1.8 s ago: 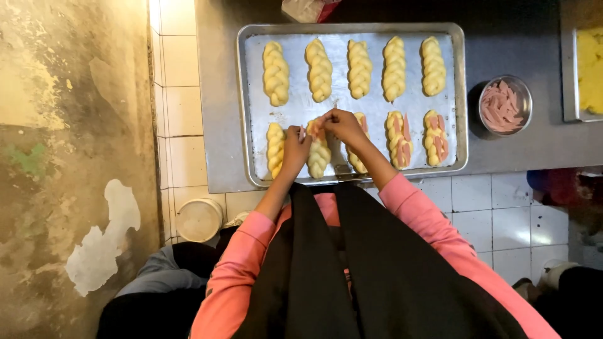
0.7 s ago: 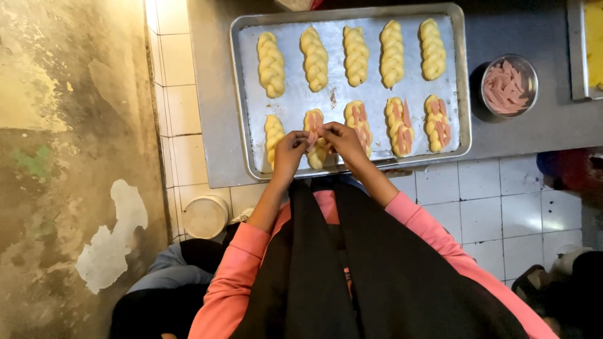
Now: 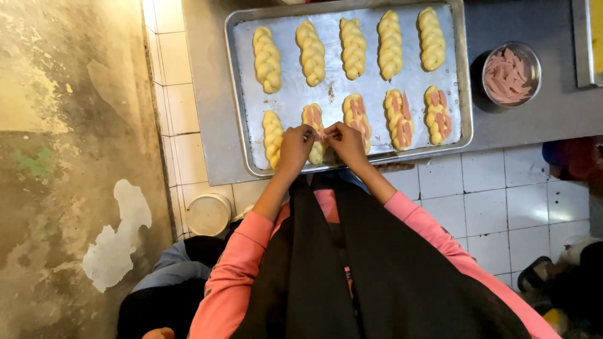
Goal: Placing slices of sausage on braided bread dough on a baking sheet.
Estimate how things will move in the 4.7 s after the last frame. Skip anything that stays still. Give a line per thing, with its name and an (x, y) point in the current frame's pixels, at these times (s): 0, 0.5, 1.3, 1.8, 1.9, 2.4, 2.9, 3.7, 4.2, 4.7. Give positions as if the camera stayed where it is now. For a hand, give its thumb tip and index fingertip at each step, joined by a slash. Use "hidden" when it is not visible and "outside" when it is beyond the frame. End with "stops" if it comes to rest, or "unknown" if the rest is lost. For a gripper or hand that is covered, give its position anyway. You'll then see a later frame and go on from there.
small bunch of pink sausage slices: (319, 135) (325, 134) (313, 141) (313, 144) (316, 143) (316, 145) (247, 210) (258, 255) (263, 191) (321, 146)
left hand: (313, 136)/(313, 133) (314, 132)/(314, 131) (303, 148)/(302, 145) (306, 147)/(306, 144) (308, 143)/(310, 141) (313, 140)/(316, 138) (255, 195)/(255, 190) (261, 241)/(259, 238) (267, 186)/(264, 183) (305, 159)/(306, 145)
right hand: (326, 137)/(327, 132) (328, 137)/(329, 133) (320, 140)/(323, 138) (319, 138)/(324, 136) (318, 149)/(317, 146) (324, 142)/(318, 146) (262, 195)/(262, 200) (262, 237)/(263, 236) (271, 177)/(272, 175) (322, 147)/(322, 144)

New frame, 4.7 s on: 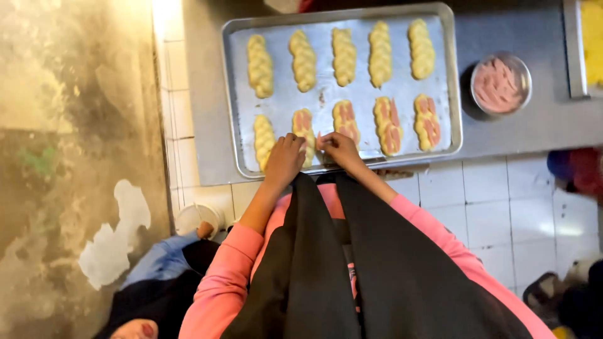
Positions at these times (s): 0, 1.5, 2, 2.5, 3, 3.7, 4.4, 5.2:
small bunch of pink sausage slices: (318, 142) (305, 151) (305, 151) hidden hidden hidden hidden hidden
clear plastic container: hidden outside outside outside outside (245, 99) (307, 154) (303, 150)
translucent plastic lid: hidden hidden outside outside outside (239, 94) (305, 149) (296, 143)
light blue mayonnaise pouch: hidden hidden outside outside outside (236, 89) (300, 151) (295, 148)
left hand: (303, 155)/(304, 140) outside outside (232, 58)/(229, 61) (232, 124)/(119, 111) (197, 127)/(133, 95) (302, 94)/(293, 61) (286, 92)/(290, 62)
right hand: (321, 145)/(321, 143) (365, 112)/(363, 109) (317, 62)/(301, 60) (245, 19)/outside (311, 65)/(284, 26) (316, 144)/(300, 97) (366, 147)/(335, 129) (338, 135)/(331, 84)

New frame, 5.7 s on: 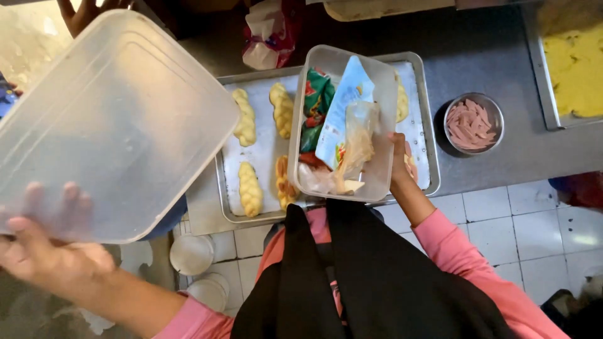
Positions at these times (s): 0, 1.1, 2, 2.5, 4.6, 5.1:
clear plastic container: (345, 124) (311, 151) (320, 151) (324, 149) (398, 122) (454, 152)
translucent plastic lid: (108, 132) hidden hidden hidden outside hidden
light blue mayonnaise pouch: (345, 108) (314, 127) (318, 132) (321, 131) hidden hidden
left hand: (19, 217)/(4, 203) (271, 149)/(246, 117) (302, 174)/(286, 166) (289, 157)/(284, 160) unknown
right hand: (393, 135)/(360, 128) (358, 172)/(349, 133) (364, 167)/(354, 134) (368, 164)/(361, 132) (437, 151)/(413, 129) (488, 183)/(463, 161)

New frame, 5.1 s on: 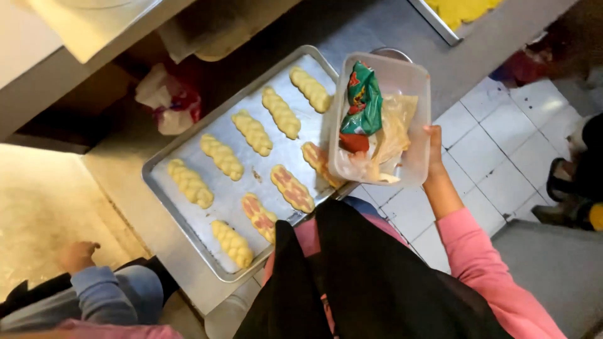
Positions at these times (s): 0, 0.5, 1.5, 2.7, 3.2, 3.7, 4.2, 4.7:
clear plastic container: (381, 121) (498, 105) (432, 77) stops
light blue mayonnaise pouch: hidden (215, 211) (435, 102) (405, 175) (371, 198) (343, 206) (422, 191) (483, 197)
left hand: (14, 195)/(6, 187) (292, 298)/(275, 264) (415, 146)/(411, 135) (387, 168)/(386, 159) (345, 196)/(344, 194) (316, 211)/(314, 209) (398, 186)/(394, 177) (463, 183)/(457, 179)
right hand: (428, 126)/(399, 115) (532, 119)/(506, 105) (446, 146)/(424, 133) (408, 167)/(400, 159) (415, 76)/(423, 69) (418, 61)/(424, 61) (431, 194)/(411, 181) (478, 180)/(467, 173)

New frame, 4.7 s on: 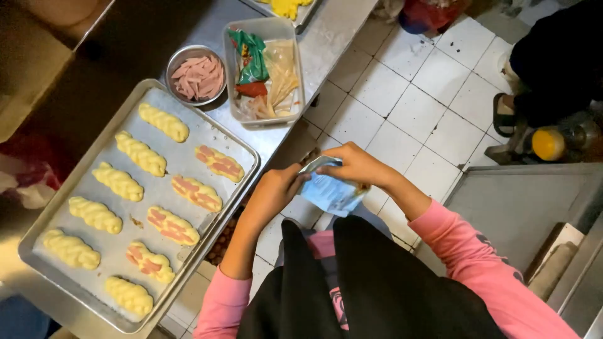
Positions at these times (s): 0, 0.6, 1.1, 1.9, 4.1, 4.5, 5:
light blue mayonnaise pouch: (332, 188) (404, 82) outside outside hidden hidden hidden
left hand: (306, 180)/(302, 177) (384, 84)/(382, 77) outside outside (406, 123)/(395, 135) (372, 118)/(360, 121) (370, 47)/(356, 47)
right hand: (319, 174)/(314, 166) (406, 76)/(396, 69) outside outside (377, 13)/(375, 14) outside outside

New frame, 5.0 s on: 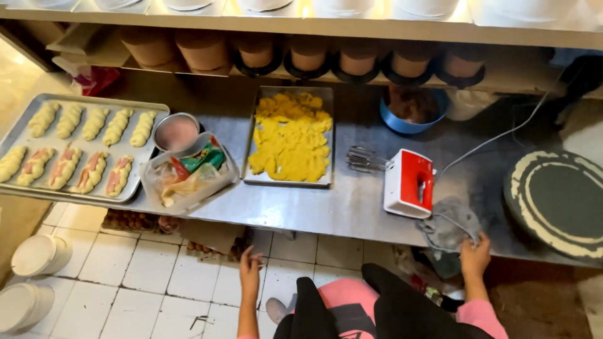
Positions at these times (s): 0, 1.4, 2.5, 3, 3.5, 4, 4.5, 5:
grey cloth: (450, 224) (471, 249) (183, 282) (166, 281) (193, 253) (360, 302) outside outside
left hand: (255, 260)/(252, 249) (451, 262)/(450, 233) (185, 288)/(190, 289) (153, 302)/(172, 271) (199, 265)/(195, 238) (349, 294)/(364, 283) outside outside
right hand: (467, 239)/(483, 234) (464, 239)/(451, 220) (196, 266)/(183, 254) (169, 278)/(170, 266) (209, 275)/(203, 260) (344, 298)/(347, 275) outside outside

